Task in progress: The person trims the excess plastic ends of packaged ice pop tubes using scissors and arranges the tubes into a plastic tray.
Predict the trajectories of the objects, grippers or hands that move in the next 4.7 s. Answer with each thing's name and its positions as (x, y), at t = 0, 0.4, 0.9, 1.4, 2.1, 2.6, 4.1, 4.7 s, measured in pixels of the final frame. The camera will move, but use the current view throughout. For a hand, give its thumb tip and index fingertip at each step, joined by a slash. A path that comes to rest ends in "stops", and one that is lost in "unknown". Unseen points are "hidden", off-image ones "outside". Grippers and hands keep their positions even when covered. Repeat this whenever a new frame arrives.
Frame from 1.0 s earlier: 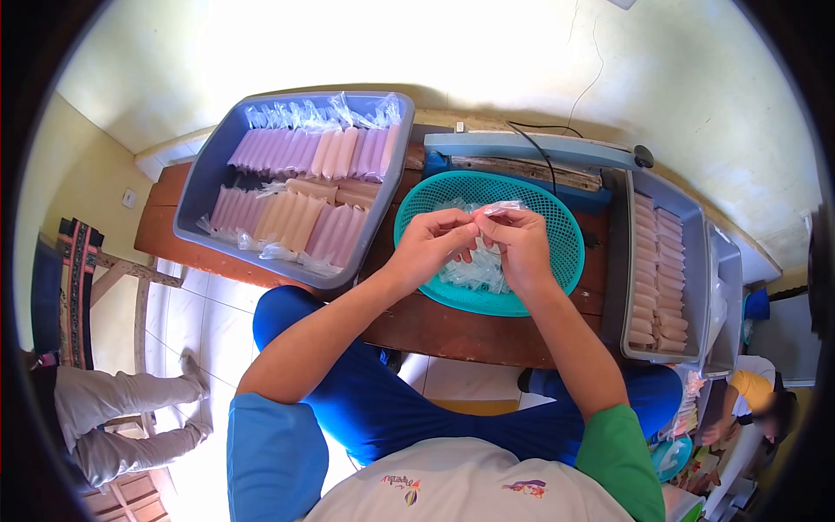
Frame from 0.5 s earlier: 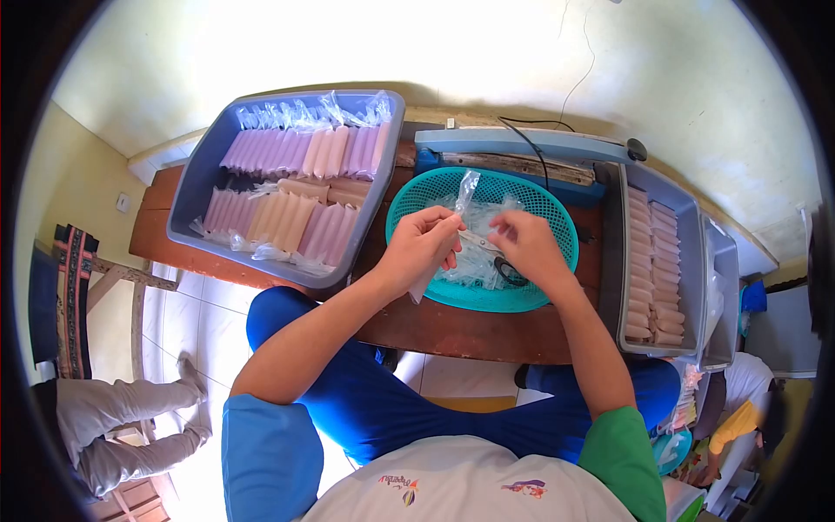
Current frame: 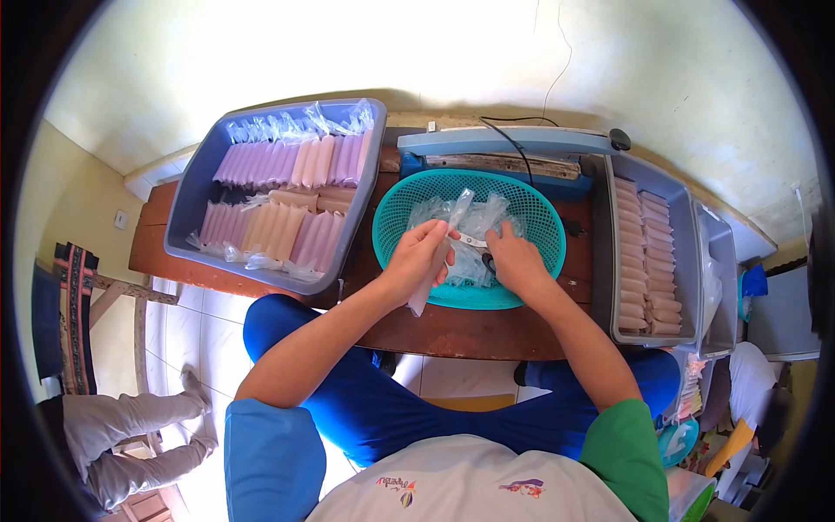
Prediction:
peach-brown ice pop tube: (432, 270) (434, 252) (446, 222) (453, 224) (458, 232) (461, 235) (468, 226) (561, 267)
black-handled scissors: (481, 248) (514, 256) (527, 268) (519, 273) (517, 271) (517, 270) (473, 253) (473, 253)
left hand: (446, 226)/(456, 240) (435, 212)/(458, 208) (464, 215)/(462, 204) (467, 234)/(465, 210) (471, 245)/(476, 221) (471, 247)/(478, 225) (453, 212)/(452, 191) (565, 242)/(557, 231)
right hand: (498, 255)/(495, 243) (534, 285)/(518, 249) (526, 294)/(525, 268) (514, 295)/(512, 276) (513, 281)/(507, 274) (514, 280)/(509, 274) (498, 251)/(490, 242) (580, 248)/(579, 224)

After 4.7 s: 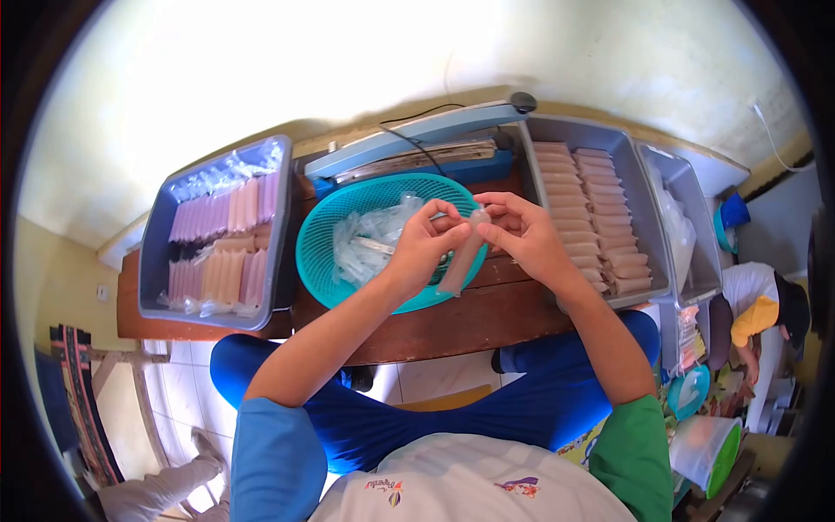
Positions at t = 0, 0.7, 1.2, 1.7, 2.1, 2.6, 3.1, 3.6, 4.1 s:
peach-brown ice pop tube: (463, 253) (642, 223) (646, 235) (643, 236) stops
left hand: (466, 226)/(458, 217) (600, 242)/(602, 227) (613, 240)/(619, 230) (612, 237)/(620, 232) (608, 241)/(617, 233) (604, 240)/(614, 237) (603, 240)/(613, 236) (613, 232)/(615, 228) (561, 228)/(563, 222)
right hand: (481, 229)/(478, 203) (629, 217)/(626, 215) (641, 237)/(638, 231) (640, 238)/(636, 233) (642, 242)/(635, 233) (637, 241)/(635, 233) (636, 237)/(634, 231) (636, 233)/(636, 227) (612, 226)/(616, 225)

